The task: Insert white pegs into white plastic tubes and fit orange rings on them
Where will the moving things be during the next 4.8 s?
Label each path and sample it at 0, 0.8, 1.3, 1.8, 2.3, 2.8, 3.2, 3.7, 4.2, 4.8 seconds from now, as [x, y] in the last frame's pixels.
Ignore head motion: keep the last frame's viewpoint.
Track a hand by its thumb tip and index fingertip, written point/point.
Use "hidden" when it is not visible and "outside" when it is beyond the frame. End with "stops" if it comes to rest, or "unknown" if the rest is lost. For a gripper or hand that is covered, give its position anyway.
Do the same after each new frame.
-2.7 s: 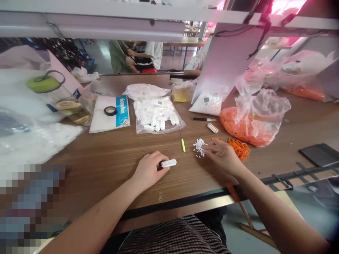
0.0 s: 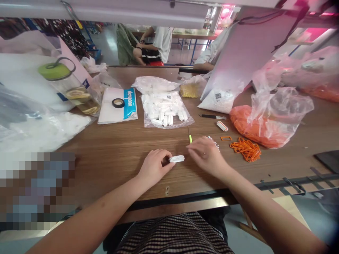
right hand: [191, 151]/[188, 151] [205, 146]/[206, 152] [202, 147]/[200, 151] [205, 146]/[211, 152] [205, 148]/[206, 151] [173, 158]/[174, 161] [173, 160]/[175, 164] [173, 164]/[173, 166] [207, 152]/[211, 158] [208, 152]/[209, 157]

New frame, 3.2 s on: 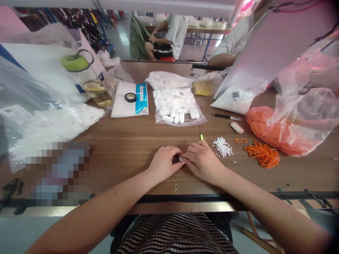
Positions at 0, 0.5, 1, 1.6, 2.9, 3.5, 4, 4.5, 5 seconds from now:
right hand: [184, 158]/[185, 163] [184, 163]/[183, 164] [220, 154]/[223, 160] [221, 154]/[221, 158] [190, 155]/[188, 156] [208, 152]/[208, 157] [209, 155]/[209, 158] [199, 154]/[199, 158] [186, 156]/[186, 159]

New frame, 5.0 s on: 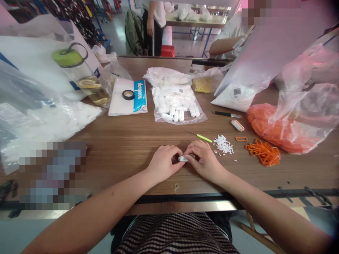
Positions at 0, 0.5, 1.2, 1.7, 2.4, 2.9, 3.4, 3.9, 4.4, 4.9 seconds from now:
right hand: [187, 155]/[187, 158] [190, 159]/[185, 159] [220, 149]/[221, 154] [219, 151]/[214, 153] [219, 155]/[215, 157] [217, 154]/[215, 157] [216, 152]/[216, 156] [186, 156]/[186, 158] [189, 159]/[184, 159] [206, 150]/[202, 151]

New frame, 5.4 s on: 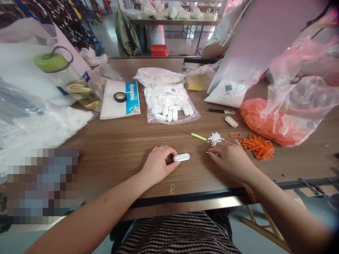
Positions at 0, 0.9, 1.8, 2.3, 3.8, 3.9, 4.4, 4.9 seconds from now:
right hand: [212, 151]/[215, 159] [198, 154]/[199, 159] [184, 158]/[181, 162] [203, 150]/[199, 151] [215, 148]/[215, 153] [215, 147]/[217, 153] [191, 154]/[191, 158] [181, 155]/[183, 159]

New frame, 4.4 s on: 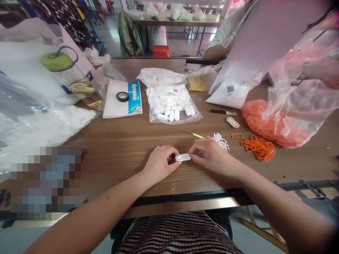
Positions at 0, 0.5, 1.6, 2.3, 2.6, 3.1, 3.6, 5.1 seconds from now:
right hand: [193, 154]/[192, 158] [183, 155]/[184, 159] [222, 151]/[218, 155] [218, 151]/[222, 158] [217, 152]/[218, 156] [184, 154]/[184, 158] [187, 160]/[185, 161] [215, 142]/[219, 149]

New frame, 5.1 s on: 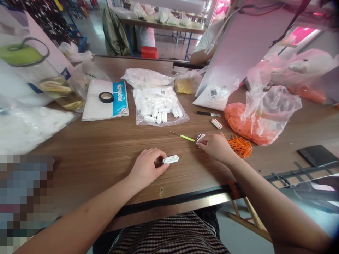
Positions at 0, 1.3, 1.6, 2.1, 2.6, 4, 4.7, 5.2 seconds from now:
right hand: [201, 143]/[205, 149] [174, 157]/[175, 160] [174, 157]/[173, 162] [173, 163]/[175, 165] [204, 133]/[207, 137] [175, 156]/[176, 160] [176, 162]/[173, 162] [210, 135]/[209, 137]

